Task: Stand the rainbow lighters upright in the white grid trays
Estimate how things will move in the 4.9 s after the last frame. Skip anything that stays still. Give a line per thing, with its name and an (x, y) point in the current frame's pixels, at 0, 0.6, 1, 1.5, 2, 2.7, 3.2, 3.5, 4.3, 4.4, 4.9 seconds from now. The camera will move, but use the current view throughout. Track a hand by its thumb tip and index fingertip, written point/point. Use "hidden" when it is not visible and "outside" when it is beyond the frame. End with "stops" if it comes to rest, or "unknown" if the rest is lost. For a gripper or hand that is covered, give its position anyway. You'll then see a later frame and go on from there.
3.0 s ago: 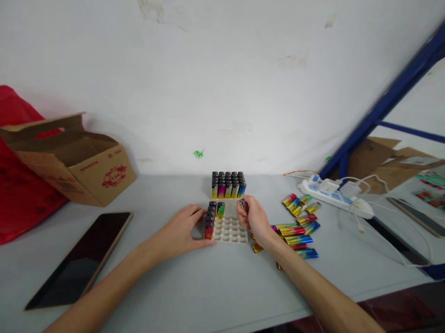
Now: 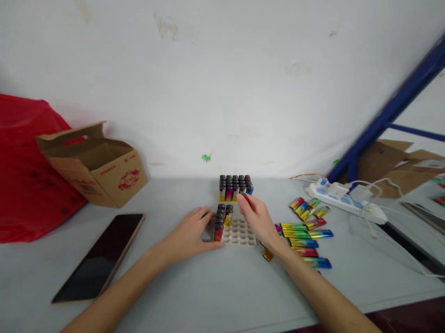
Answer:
red-gold lighter: hidden (249, 203) (238, 221) (229, 222) (229, 223) (229, 223) (229, 223) (229, 223) (229, 223) (229, 223) hidden
green-gold lighter: (294, 227) (294, 227) (294, 227) (294, 227) (300, 222) (266, 193) (250, 208) (244, 208) (242, 213) (239, 223) (230, 227)

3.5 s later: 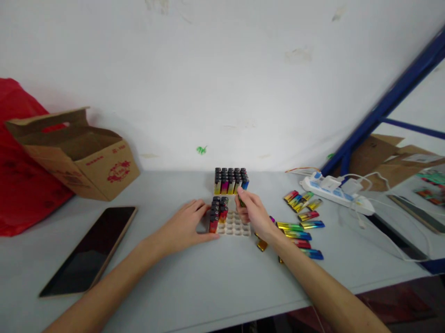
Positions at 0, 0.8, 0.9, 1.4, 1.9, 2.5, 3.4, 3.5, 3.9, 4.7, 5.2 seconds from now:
green-gold lighter: (238, 200) (236, 204) (233, 214) (224, 219) (223, 220) (223, 220) (223, 220) (223, 220) (223, 220) hidden hidden
red-gold lighter: (291, 195) (291, 195) (291, 195) (291, 195) (290, 195) (273, 190) (243, 197) (244, 198) (245, 197) (224, 223) (222, 225)
right hand: (236, 187)/(239, 205) (230, 203)/(235, 213) (228, 207)/(237, 217) (217, 226)/(228, 223) (282, 191)/(283, 193) (270, 192)/(268, 178) (231, 195)/(246, 211) (233, 196)/(246, 212) (235, 195)/(240, 207) (220, 231)/(229, 230) (288, 187)/(289, 188)

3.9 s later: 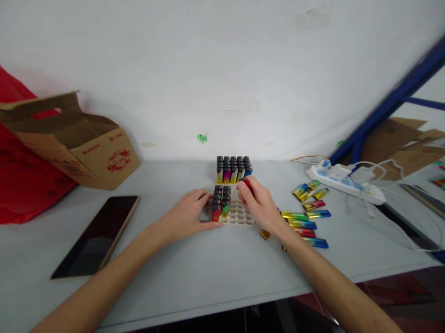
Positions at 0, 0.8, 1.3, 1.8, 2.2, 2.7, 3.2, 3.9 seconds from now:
red-gold lighter: (248, 186) (226, 212) stops
green-gold lighter: hidden hidden hidden hidden (271, 191) (257, 172) (255, 179) (255, 183)
magenta-gold lighter: (298, 249) (298, 249) (298, 249) (298, 249) (299, 258) stops
silver-gold lighter: (265, 234) (265, 234) (265, 234) (265, 234) (269, 226) stops
right hand: (237, 184)/(243, 196) (222, 220)/(232, 219) (293, 176)/(294, 177) (285, 190)/(287, 183) (265, 192)/(261, 186) (249, 177)/(248, 169) (242, 174)/(250, 189) (242, 177)/(252, 191)

